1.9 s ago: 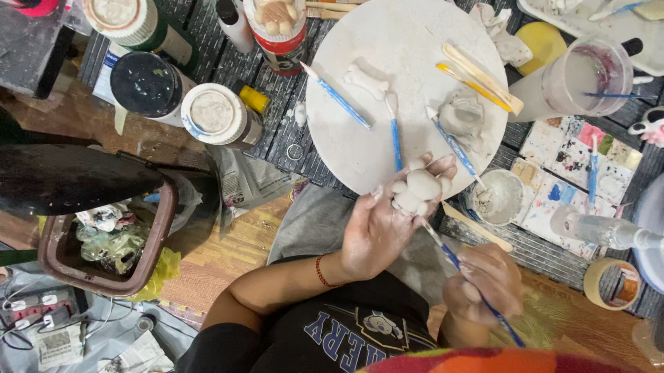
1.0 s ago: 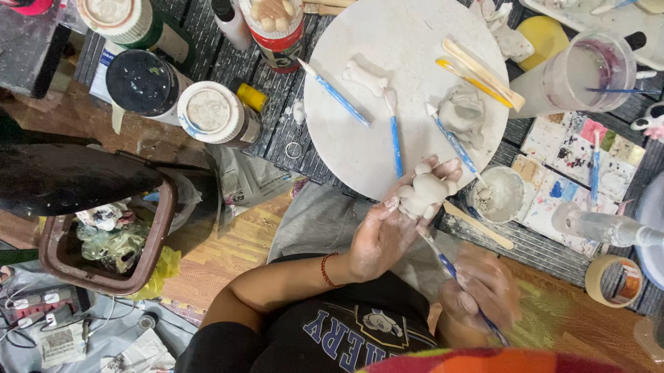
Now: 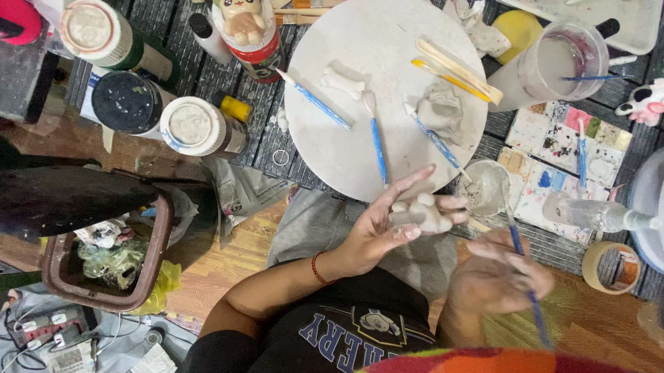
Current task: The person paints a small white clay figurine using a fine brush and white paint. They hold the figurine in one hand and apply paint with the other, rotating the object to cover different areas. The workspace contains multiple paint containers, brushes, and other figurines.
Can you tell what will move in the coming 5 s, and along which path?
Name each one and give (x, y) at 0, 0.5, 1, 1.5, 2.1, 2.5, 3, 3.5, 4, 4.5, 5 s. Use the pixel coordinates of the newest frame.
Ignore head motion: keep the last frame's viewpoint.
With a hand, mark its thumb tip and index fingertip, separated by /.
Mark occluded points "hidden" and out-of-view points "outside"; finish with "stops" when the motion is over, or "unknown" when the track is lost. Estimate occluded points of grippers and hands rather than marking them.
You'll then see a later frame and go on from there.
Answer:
small white clay figurine: (421, 216) (419, 220) (411, 222) (409, 225) (412, 220) (415, 223) (412, 228) (417, 227) (414, 232) (419, 220) (417, 225)
long dark blue paintbrush: (523, 261) (547, 271) (545, 278) (546, 279) (490, 294) (489, 286) (547, 283) (467, 302) (508, 292) (480, 306) (444, 292)
left hand: (419, 230)/(429, 169) (430, 244)/(432, 210) (426, 244)/(428, 213) (424, 246)/(428, 217) (424, 235)/(429, 206) (429, 238)/(433, 212) (431, 249)/(431, 218) (434, 243)/(435, 212) (427, 253)/(434, 210) (428, 249)/(436, 194) (436, 260)/(434, 189)
right hand: (500, 286)/(502, 251) (563, 274)/(556, 256) (543, 273)/(541, 256) (538, 304)/(547, 273) (475, 286)/(503, 286) (486, 312)/(501, 316) (544, 279)/(544, 268) (439, 285)/(447, 283) (521, 320)/(511, 297) (495, 334)/(491, 306) (439, 290)/(452, 298)

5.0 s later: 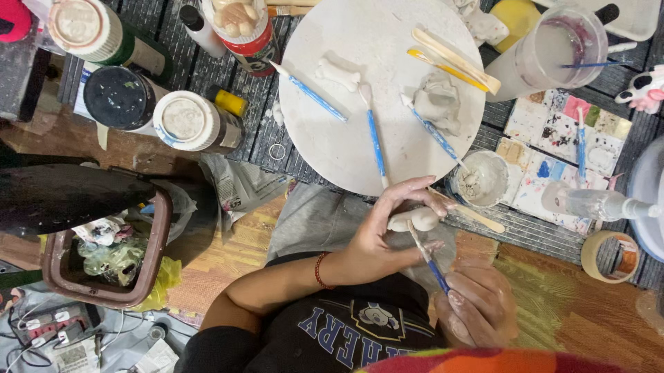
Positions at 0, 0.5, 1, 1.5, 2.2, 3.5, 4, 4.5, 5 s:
small white clay figurine: (415, 220) (414, 201) (413, 203) (414, 210) (410, 200) (405, 201) (422, 201) (429, 204) (426, 211)
long dark blue paintbrush: (444, 286) (508, 291) (523, 292) (496, 288) (490, 284) (445, 276) (562, 299) (550, 284) (548, 302)
left hand: (435, 254)/(432, 182) (414, 235)/(428, 172) (375, 182)/(432, 178) (377, 201)/(412, 208) (369, 184)/(430, 182) (372, 206)/(420, 171) (398, 190)/(434, 165) (406, 191)/(439, 170) (407, 197)/(440, 178)
right hand: (439, 285)/(452, 292) (487, 298)/(506, 291) (531, 291)/(521, 268) (498, 303)/(508, 281) (515, 310)/(507, 285) (442, 284)/(445, 280) (559, 304)/(536, 277) (539, 279)/(516, 264) (556, 314)/(545, 287)

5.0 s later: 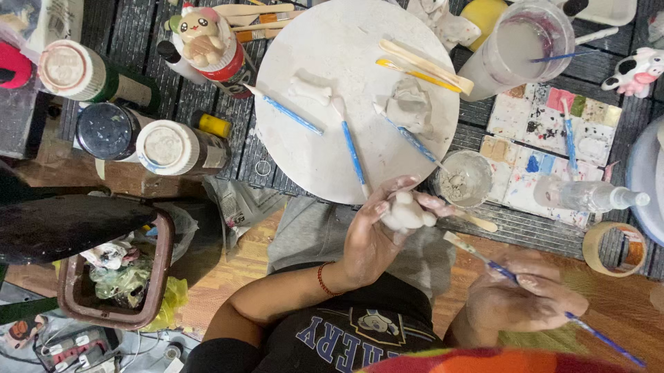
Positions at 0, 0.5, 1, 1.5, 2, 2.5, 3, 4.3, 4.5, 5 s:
small white clay figurine: (407, 212) (412, 225) (409, 223) (418, 193) (420, 181) (425, 202) (428, 215) (420, 232) (419, 229) (418, 224)
long dark blue paintbrush: (542, 297) (497, 294) (504, 299) (634, 122) (644, 83) (558, 290) (557, 280) (551, 254) (567, 255) (557, 251)
left hand: (386, 199)/(420, 179) (388, 214)/(426, 188) (408, 230)/(426, 187) (418, 199)/(429, 173) (417, 187)/(431, 149) (417, 200)/(440, 174) (416, 211)/(432, 196) (413, 221)/(441, 203) (411, 219)/(437, 206) (413, 216)/(433, 203)
right hand: (548, 309)/(538, 283) (514, 315)/(500, 284) (524, 315)/(520, 298) (619, 114)/(612, 110) (634, 67)/(624, 70) (569, 313)/(546, 265) (535, 252)/(555, 246) (569, 257)/(554, 237) (582, 259)/(576, 234) (567, 255)/(553, 235)

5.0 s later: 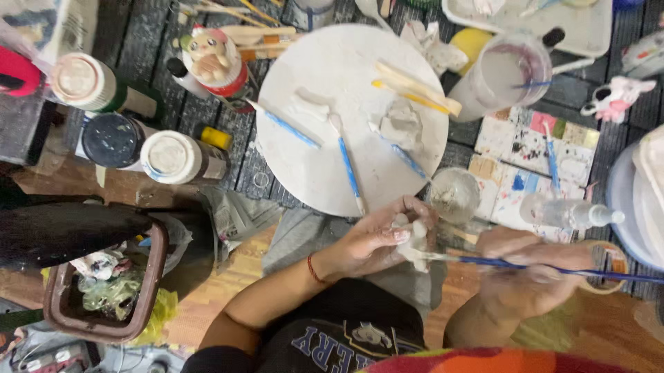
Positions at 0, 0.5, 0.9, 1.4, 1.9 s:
small white clay figurine: (412, 241) (399, 244) (390, 246) (397, 236) (398, 229)
long dark blue paintbrush: (542, 268) (531, 240) (518, 229) (448, 280) (536, 291)
left hand: (407, 233)/(426, 221) (390, 234)/(414, 214) (381, 239)/(407, 220) (395, 240)/(403, 194) (405, 253)/(409, 196)
right hand: (550, 272)/(538, 253) (538, 239)/(526, 236) (523, 222)/(514, 229) (453, 297)/(458, 281) (532, 283)/(545, 266)

